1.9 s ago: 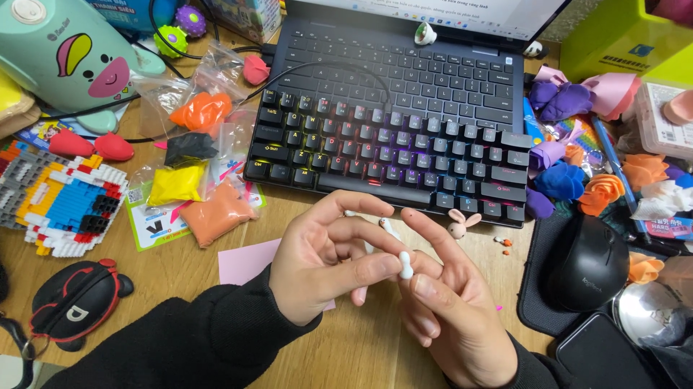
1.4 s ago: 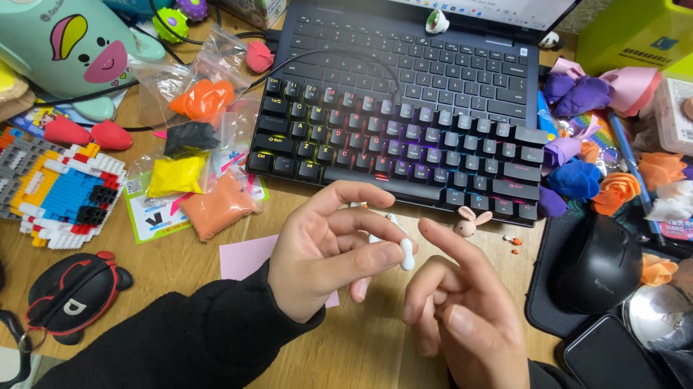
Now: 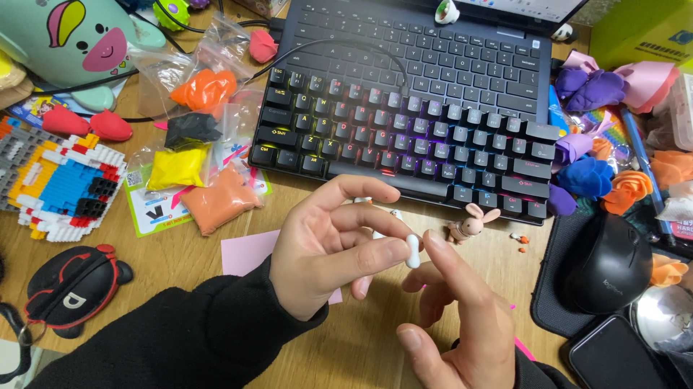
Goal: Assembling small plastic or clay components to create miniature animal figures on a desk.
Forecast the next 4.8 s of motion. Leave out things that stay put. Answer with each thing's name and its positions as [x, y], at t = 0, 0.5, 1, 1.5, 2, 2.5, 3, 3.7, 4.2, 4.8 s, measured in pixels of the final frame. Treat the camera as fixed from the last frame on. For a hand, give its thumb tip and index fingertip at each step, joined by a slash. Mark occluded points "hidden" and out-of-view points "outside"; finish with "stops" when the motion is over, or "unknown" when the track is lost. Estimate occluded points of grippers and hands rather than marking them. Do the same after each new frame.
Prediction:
small white clay duck figure: [413, 251] [413, 251] [414, 252] [413, 253] [415, 255] [416, 261] [416, 263] [418, 265] [420, 269] [420, 271]
left hand: [402, 249]/[393, 202] [402, 251]/[393, 204] [401, 251]/[393, 204] [401, 251]/[393, 204] [402, 251]/[394, 204] [404, 259]/[399, 206] [404, 260]/[399, 207] [405, 259]/[401, 207] [408, 266]/[405, 210] [408, 266]/[405, 214]
right hand: [408, 326]/[436, 241] [404, 326]/[435, 242] [401, 330]/[435, 243] [400, 330]/[433, 243] [409, 337]/[450, 244] [414, 337]/[450, 259] [407, 337]/[439, 260] [419, 339]/[454, 259] [422, 341]/[451, 262] [412, 343]/[443, 264]

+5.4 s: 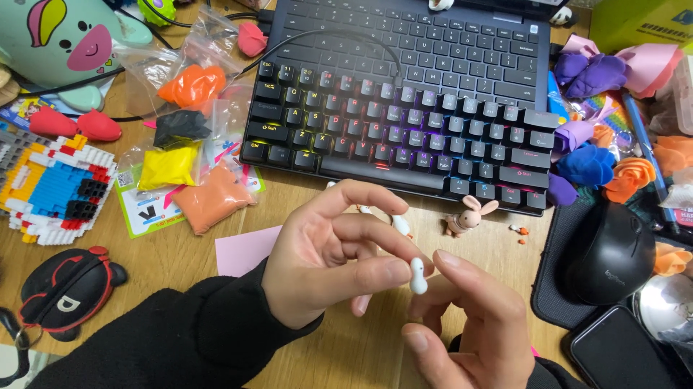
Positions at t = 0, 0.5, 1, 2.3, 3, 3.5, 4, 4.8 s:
small white clay duck figure: [418, 276] [429, 301] [426, 296] [418, 281] [419, 282] [421, 287] [423, 292] [445, 286]
left hand: [406, 270]/[402, 215] [413, 293]/[418, 235] [413, 292]/[417, 233] [407, 280]/[407, 225] [407, 279]/[407, 225] [410, 285]/[409, 228] [414, 289]/[414, 232] [399, 264]/[428, 227]
right hand: [417, 327]/[448, 262] [415, 324]/[441, 267] [411, 321]/[438, 265] [413, 325]/[443, 272] [412, 324]/[450, 275] [409, 321]/[440, 253] [421, 313]/[429, 263] [444, 308]/[445, 258]

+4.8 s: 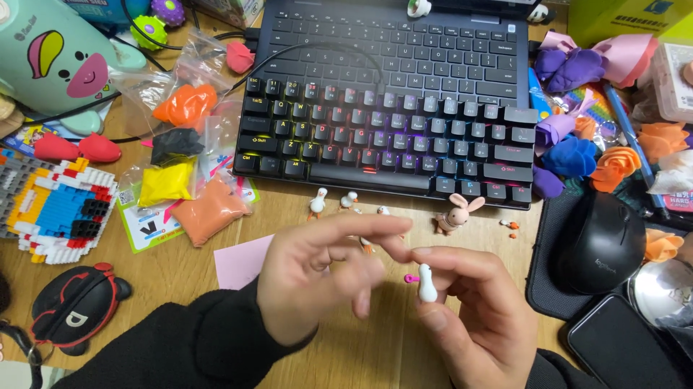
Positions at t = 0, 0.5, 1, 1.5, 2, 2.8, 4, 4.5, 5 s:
small white clay duck figure: [427, 283] [425, 284] [420, 286] [417, 286] [417, 287] [418, 285] [581, 248] [596, 224] [408, 219]
left hand: [379, 265]/[406, 228] [368, 233]/[396, 223] [360, 233]/[379, 235] [351, 224]/[368, 231] [345, 220]/[362, 227] [352, 226]/[372, 224] [346, 219]/[367, 223] [343, 217]/[365, 223] [343, 210]/[372, 209]
right hand: [426, 305]/[426, 257] [427, 306]/[425, 254] [422, 309]/[423, 258] [417, 307]/[420, 257] [417, 310]/[420, 257] [417, 306]/[420, 255] [574, 257]/[593, 237] [593, 233]/[601, 215] [401, 238]/[412, 199]

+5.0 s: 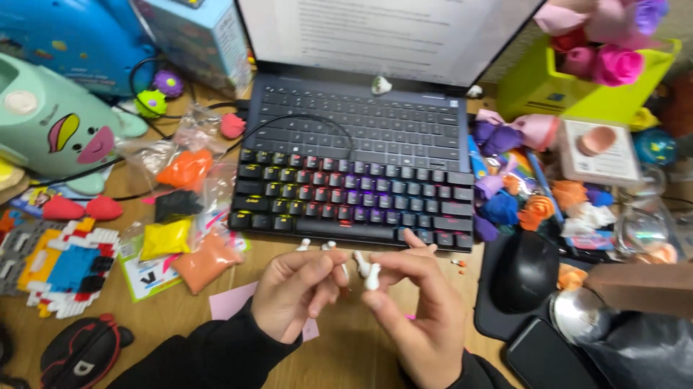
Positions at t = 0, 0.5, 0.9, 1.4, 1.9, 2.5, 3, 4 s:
small white clay duck figure: [372, 277] [352, 276] [352, 278] [350, 278] [349, 279] [352, 297] [349, 297] [359, 296]
left hand: [324, 261]/[347, 259] [318, 262]/[335, 251] [317, 247]/[338, 249] [315, 242]/[330, 247] [316, 244]/[329, 252] [319, 255]/[331, 263] [318, 255]/[334, 262] [313, 294]/[341, 276]
right hand: [368, 291]/[375, 262] [353, 289]/[352, 257] [354, 290]/[351, 263] [351, 291]/[353, 261] [349, 292]/[351, 262] [349, 312]/[355, 275] [346, 310]/[352, 276] [358, 310]/[364, 277]

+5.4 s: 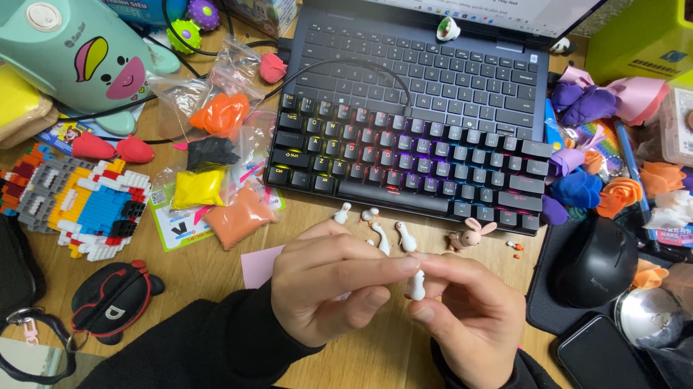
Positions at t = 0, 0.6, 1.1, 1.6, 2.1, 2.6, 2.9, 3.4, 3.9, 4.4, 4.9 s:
small white clay duck figure: [418, 285] [410, 270] [410, 274] [410, 274] [413, 275] [411, 280] [416, 285] stops
left hand: [382, 290]/[407, 267] [396, 276]/[392, 219] [402, 280]/[394, 224] [405, 282]/[396, 226] [401, 282]/[397, 226] [403, 280]/[401, 234] [410, 286]/[407, 240] [411, 286]/[407, 242] [413, 287]/[408, 244] [408, 288]/[406, 242] [400, 279]/[405, 233]
right hand: [416, 304]/[421, 260] [409, 287]/[419, 249] [409, 295]/[417, 256] [410, 292]/[416, 243] [413, 293]/[417, 257] [438, 284]/[412, 258] [437, 276]/[414, 265] [435, 278]/[415, 268] [437, 279]/[414, 268] [407, 305]/[418, 257] [410, 303]/[418, 261]

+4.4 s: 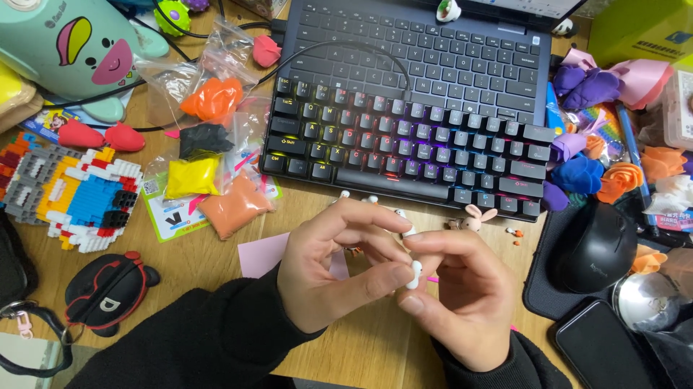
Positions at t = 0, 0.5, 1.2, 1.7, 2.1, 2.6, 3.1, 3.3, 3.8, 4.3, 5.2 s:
small white clay duck figure: [414, 274] [417, 273] [428, 273] [421, 275] [421, 275] [419, 271] [412, 265] [410, 261] [339, 203] [296, 139] [356, 175]
left hand: [404, 276]/[402, 229] [396, 267]/[401, 220] [407, 297]/[422, 259] [410, 297]/[423, 256] [408, 298]/[422, 259] [400, 291]/[403, 239] [402, 264]/[409, 224] [401, 257]/[404, 221] [326, 212]/[322, 155] [283, 148]/[291, 118] [343, 182]/[359, 164]
right hand: [403, 293]/[414, 245] [406, 292]/[414, 249] [421, 292]/[426, 247] [415, 292]/[422, 250] [414, 294]/[422, 250] [406, 291]/[419, 246] [401, 284]/[413, 241] [407, 284]/[419, 230] [475, 312]/[476, 301] [496, 323]/[506, 302] [470, 303]/[477, 294]

